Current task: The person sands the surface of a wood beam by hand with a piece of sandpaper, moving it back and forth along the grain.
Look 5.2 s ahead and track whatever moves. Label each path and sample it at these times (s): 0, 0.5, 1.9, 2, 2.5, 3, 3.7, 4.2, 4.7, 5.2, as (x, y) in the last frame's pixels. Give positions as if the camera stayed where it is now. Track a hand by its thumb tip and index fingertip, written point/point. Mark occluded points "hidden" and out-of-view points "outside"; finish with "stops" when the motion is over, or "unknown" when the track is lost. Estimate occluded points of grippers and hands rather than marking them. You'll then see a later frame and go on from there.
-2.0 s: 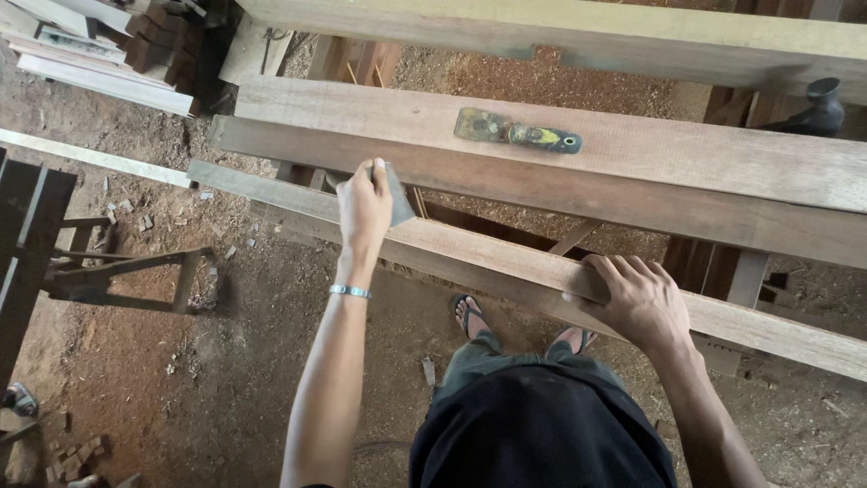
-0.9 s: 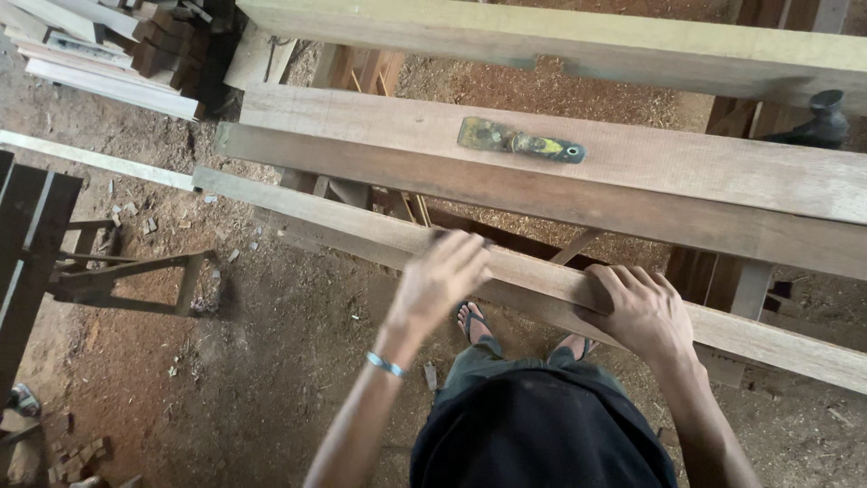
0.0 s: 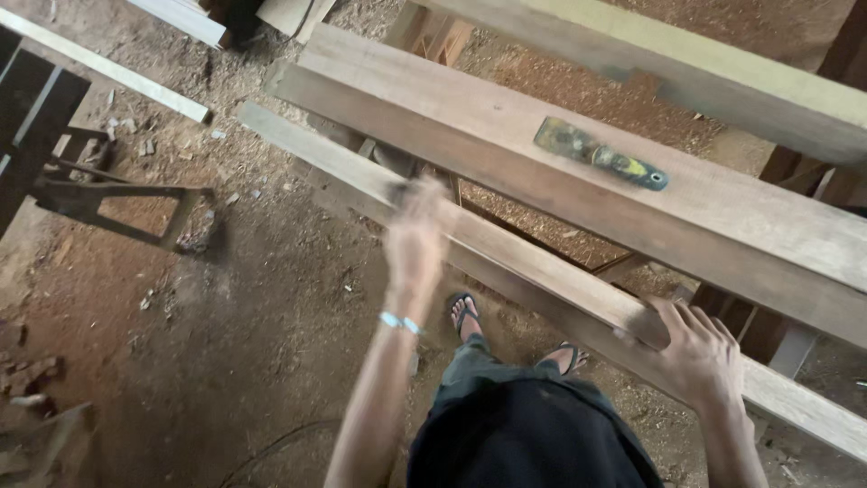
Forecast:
dark square of sandpaper: (417, 198) (422, 202) (433, 229) (381, 199) (399, 213) (445, 245) (411, 232) (398, 228) (416, 245) (448, 258)
left hand: (445, 208)/(449, 202) (451, 225)/(446, 197) (449, 260)/(464, 248) (411, 212)/(415, 199) (434, 223)/(434, 214) (459, 249)/(455, 237) (451, 239)/(433, 213) (440, 242)/(440, 228) (452, 242)/(447, 216) (465, 247)/(458, 227)
right hand: (617, 339)/(653, 301) (627, 324)/(652, 293) (668, 304)/(677, 325) (666, 300)/(672, 320) (664, 303)/(667, 308) (644, 308)/(650, 313) (645, 306)/(647, 310) (640, 310)/(649, 310) (640, 309)/(647, 309) (639, 306)/(641, 310)

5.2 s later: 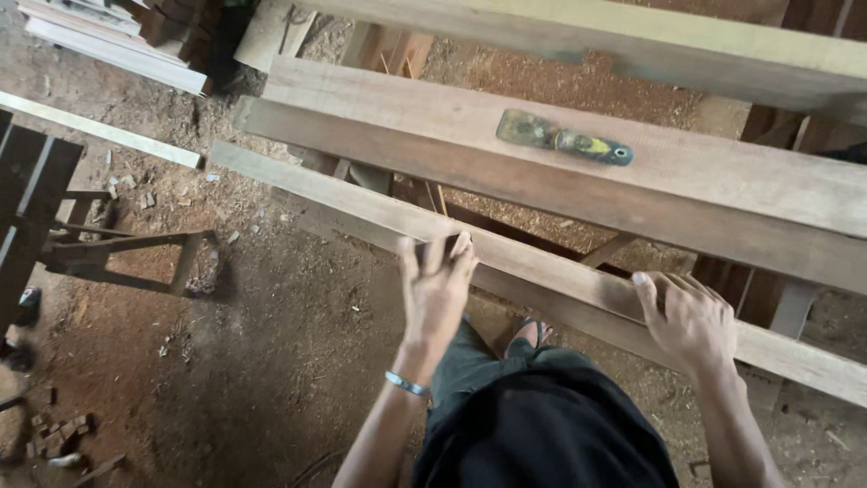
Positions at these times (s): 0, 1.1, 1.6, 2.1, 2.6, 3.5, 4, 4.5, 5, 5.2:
dark square of sandpaper: (439, 251) (452, 248) (419, 234) (458, 255) (407, 231) hidden hidden hidden (416, 248) (418, 252)
left hand: (453, 237)/(446, 219) (483, 245)/(487, 231) (466, 256)/(466, 242) (483, 244)/(468, 209) (436, 234)/(428, 225) (389, 326)/(383, 312) (379, 301)/(372, 284) (403, 250)/(393, 231) (435, 271)/(444, 251) (431, 270)/(445, 252)
right hand: (643, 275)/(649, 280) (637, 273)/(643, 280) (641, 279)/(648, 280) (639, 276)/(652, 277) (640, 280)/(651, 284) (487, 280)/(478, 240) (451, 272)/(444, 228) (455, 268)/(451, 252) (476, 255)/(476, 246) (488, 253)/(489, 245)

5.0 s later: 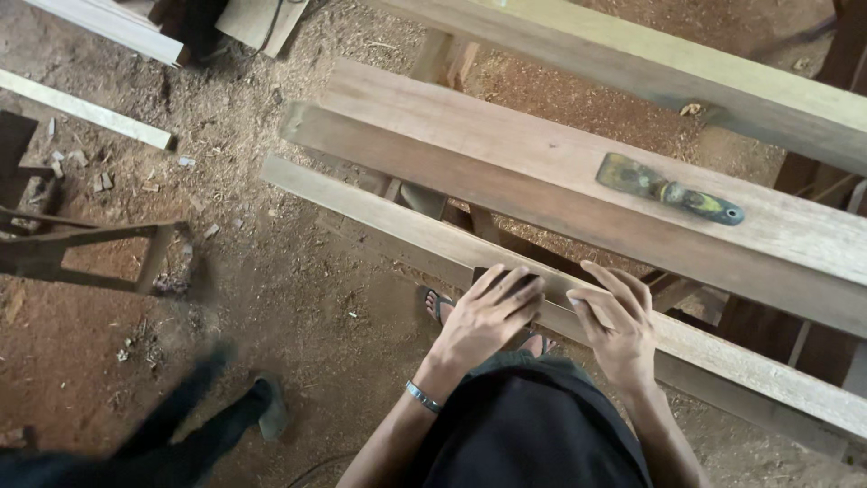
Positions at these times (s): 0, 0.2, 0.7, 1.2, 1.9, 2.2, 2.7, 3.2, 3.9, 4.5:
dark square of sandpaper: (504, 287) (504, 291) (532, 283) (536, 279) (390, 212) (399, 222) (405, 230) stops
left hand: (526, 314)/(539, 294) (519, 312)/(536, 294) (538, 307)/(560, 285) (537, 297)/(554, 270) (416, 228)/(405, 204) (414, 246)/(418, 216) (412, 257)/(421, 225) stops
right hand: (571, 300)/(575, 292) (585, 299)/(590, 292) (572, 300)/(582, 272) (574, 316)/(589, 269) (577, 299)/(580, 270) (503, 253)/(503, 239) (455, 239)/(470, 235) (468, 238)/(477, 239) (481, 241)/(485, 235) (461, 247)/(469, 245)

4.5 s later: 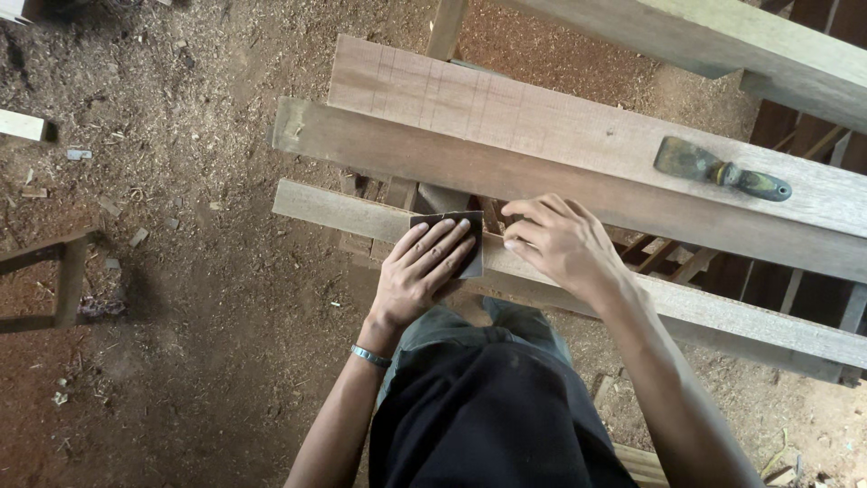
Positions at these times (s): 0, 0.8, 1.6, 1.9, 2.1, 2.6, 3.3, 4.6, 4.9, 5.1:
dark square of sandpaper: (448, 243) (453, 236) (460, 226) (534, 236) (518, 229) (493, 235) (544, 227) (537, 258) (346, 203) (478, 211)
left hand: (463, 271)/(473, 235) (473, 269)/(480, 232) (467, 248)/(479, 230) (546, 258)/(560, 230) (536, 238)/(545, 210) (509, 259)/(510, 234) (559, 245)/(553, 221) (531, 270)/(537, 239) (392, 213)/(388, 189) (486, 234)/(486, 205)
right hand: (509, 247)/(513, 241) (561, 224)/(576, 214) (678, 228)/(663, 235) (670, 235)/(655, 245) (674, 235)/(664, 243) (673, 235)/(662, 240) (670, 234)/(664, 240) (654, 243)/(648, 243) stops

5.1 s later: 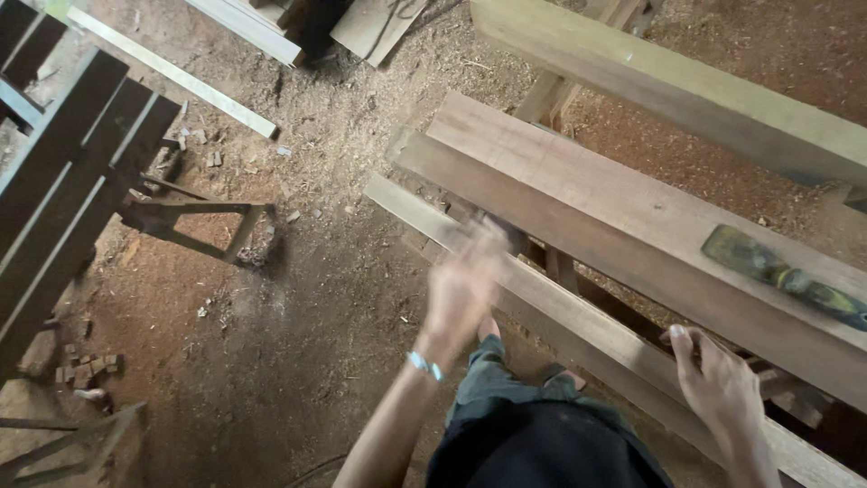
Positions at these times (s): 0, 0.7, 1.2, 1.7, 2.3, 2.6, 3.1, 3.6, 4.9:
dark square of sandpaper: (488, 237) (482, 267) (485, 267) (492, 274) (455, 252) (410, 211) (396, 200) (369, 205) (380, 215)
left hand: (489, 259)/(496, 234) (472, 279)/(484, 262) (461, 267)/(477, 248) (479, 278)/(497, 259) (455, 267)/(464, 239) (438, 223)/(426, 202) (430, 218)/(419, 193) (402, 216)/(388, 194) (386, 242)/(392, 214)
right hand: (677, 329)/(673, 331) (679, 334)/(672, 337) (683, 338)/(677, 343) (683, 338)/(677, 339) (678, 338)/(675, 341) (674, 339)/(671, 340) (672, 338)/(674, 340) (684, 346)/(685, 345) (685, 344)/(677, 355)

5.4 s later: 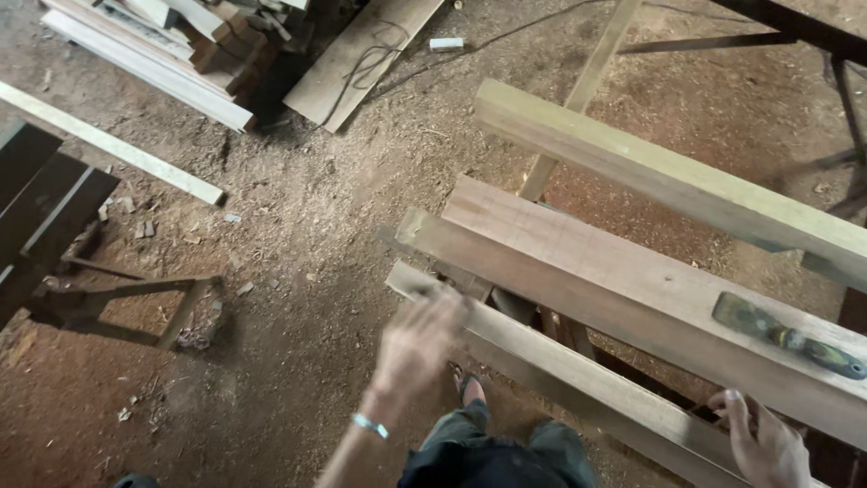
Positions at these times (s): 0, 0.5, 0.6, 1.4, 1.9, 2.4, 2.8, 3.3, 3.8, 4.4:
dark square of sandpaper: (442, 301) (479, 326) (414, 292) (497, 340) (510, 327) (522, 322) (409, 281) (427, 280) (427, 279) (449, 296)
left hand: (456, 328)/(458, 299) (474, 352)/(482, 330) (440, 317)/(438, 295) (493, 346)/(502, 322) (510, 346)/(517, 316) (514, 346)/(524, 319) (437, 304)/(434, 278) (449, 314)/(449, 301) (459, 304)/(457, 296) (460, 311)/(465, 290)
right hand: (731, 395)/(719, 402) (733, 374)/(727, 372) (731, 372)/(729, 371) (744, 401)/(736, 403) (742, 392)/(734, 398) (748, 381)/(738, 387) (732, 375)/(730, 380) (728, 381)/(731, 387) (746, 385)/(742, 390) (747, 392)/(740, 407)

